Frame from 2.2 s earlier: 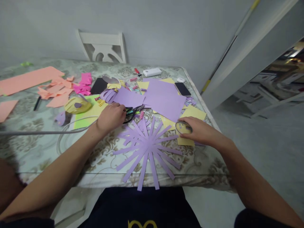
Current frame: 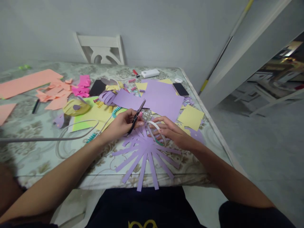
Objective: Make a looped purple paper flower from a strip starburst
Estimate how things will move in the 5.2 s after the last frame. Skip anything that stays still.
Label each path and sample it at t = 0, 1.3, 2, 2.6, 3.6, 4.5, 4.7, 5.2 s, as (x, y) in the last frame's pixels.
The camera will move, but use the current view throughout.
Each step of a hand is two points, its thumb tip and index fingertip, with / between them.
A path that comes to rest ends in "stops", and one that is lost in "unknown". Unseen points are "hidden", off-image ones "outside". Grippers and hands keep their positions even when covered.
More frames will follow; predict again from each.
black-handled scissors: (136, 117) (136, 118) (135, 118) (137, 121) (138, 125) (138, 126) (134, 115) (124, 111)
thin roll of white tape: (155, 133) (155, 135) (158, 129) (158, 128) (155, 132) (155, 132) (158, 122) (176, 119)
left hand: (146, 124)/(137, 120) (150, 128)/(139, 123) (143, 122)/(132, 122) (136, 124)/(131, 125) (137, 127)/(135, 126) (136, 127)/(135, 126) (130, 118)/(129, 116) (124, 114)/(121, 112)
right hand: (158, 130)/(153, 123) (156, 139)/(151, 121) (157, 131)/(155, 119) (157, 130)/(155, 118) (155, 134)/(150, 122) (155, 135)/(150, 127) (160, 128)/(158, 118) (174, 122)/(171, 116)

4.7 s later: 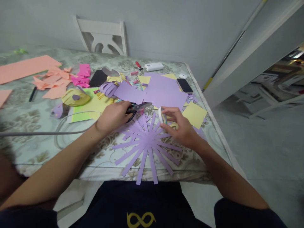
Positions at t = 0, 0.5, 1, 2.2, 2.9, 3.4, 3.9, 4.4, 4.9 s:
black-handled scissors: (135, 109) (126, 105) (123, 106) stops
thin roll of white tape: (161, 118) (178, 116) (182, 117) stops
purple paper strip starburst: (148, 141) (148, 141) (148, 141) (148, 141) (148, 136) (148, 137) (147, 135) (162, 119) (160, 121)
left hand: (132, 112)/(130, 110) (125, 108)/(122, 105) (146, 119)/(146, 119) (148, 123)/(146, 121) (147, 121)/(144, 121) (145, 118)/(142, 119) (144, 117)/(141, 118) (143, 135)/(142, 137) (145, 137)/(144, 141)
right hand: (162, 124)/(161, 113) (176, 118)/(174, 112) (164, 127)/(154, 114) (152, 144)/(149, 136) (151, 137)/(149, 135) (155, 143)/(148, 136) (152, 137)/(146, 138) (163, 117)/(163, 118) (159, 121)/(162, 122)

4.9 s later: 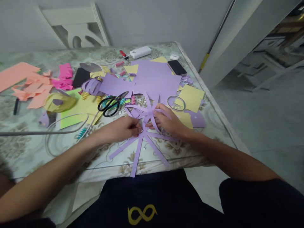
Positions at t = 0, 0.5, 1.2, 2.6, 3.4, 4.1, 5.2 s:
purple paper strip starburst: (151, 112) (151, 112) (152, 113) (153, 114) (152, 114) (151, 114) (142, 113)
left hand: (139, 131)/(139, 135) (142, 132)/(140, 138) (142, 133)/(139, 137) (144, 132)/(137, 135) (142, 133)/(139, 133) (144, 132)/(135, 137) (146, 114)/(144, 118)
right hand: (152, 112)/(155, 112) (152, 113)/(155, 113) (154, 113)/(155, 114) (155, 113)/(156, 116) (156, 114)/(156, 116) (154, 115)/(156, 116) (153, 114)/(146, 116)

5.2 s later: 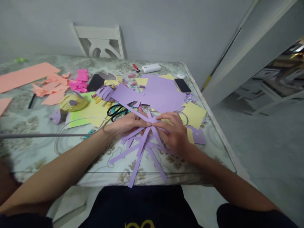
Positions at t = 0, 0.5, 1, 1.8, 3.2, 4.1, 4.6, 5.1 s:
purple paper strip starburst: (150, 124) (119, 95) (135, 119) (135, 118) (144, 118) (143, 124) (152, 133) (152, 133)
purple paper strip starburst: (145, 143) (145, 143) (145, 143) (145, 143) (175, 104) (154, 116) (150, 123) (151, 124)
left hand: (153, 125)/(150, 128) (121, 99)/(120, 107) (137, 122)/(128, 121) (140, 120)/(143, 118) (147, 127)/(146, 120) (127, 118)/(134, 115) (143, 125)/(146, 124) (148, 127)/(148, 126)
right hand: (159, 125)/(153, 126) (154, 132)/(155, 130) (148, 140)/(148, 143) (149, 144)/(149, 138) (175, 113)/(186, 96) (154, 122)/(156, 111) (152, 127)/(152, 122) (151, 127)/(154, 122)

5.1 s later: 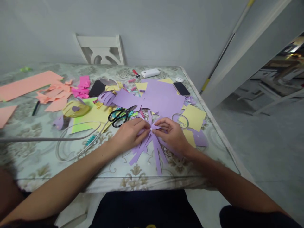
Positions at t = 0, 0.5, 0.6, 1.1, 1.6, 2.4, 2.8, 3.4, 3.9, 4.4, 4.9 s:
left hand: (149, 131)/(149, 130) (149, 131)/(149, 131) (149, 131)/(150, 131) (149, 131)/(150, 131) (149, 131)/(150, 131) (148, 131)/(148, 132) (147, 132)/(147, 134) (150, 126)/(147, 131) (151, 130)/(145, 131) (151, 132)/(146, 131) (151, 132)/(145, 135)

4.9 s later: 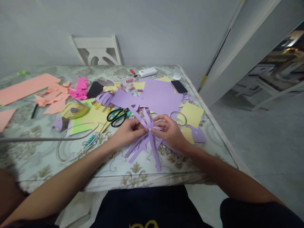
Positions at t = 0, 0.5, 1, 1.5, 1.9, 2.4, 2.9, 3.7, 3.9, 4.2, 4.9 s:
left hand: (149, 131)/(144, 133) (147, 133)/(143, 135) (147, 134)/(144, 135) (148, 132)/(143, 135) (148, 129)/(141, 133) (149, 130)/(144, 134) (149, 130)/(150, 131) stops
right hand: (150, 130)/(154, 122) (149, 132)/(154, 124) (150, 133)/(154, 124) (152, 131)/(156, 123) (155, 126)/(155, 127) (153, 129)/(151, 129) stops

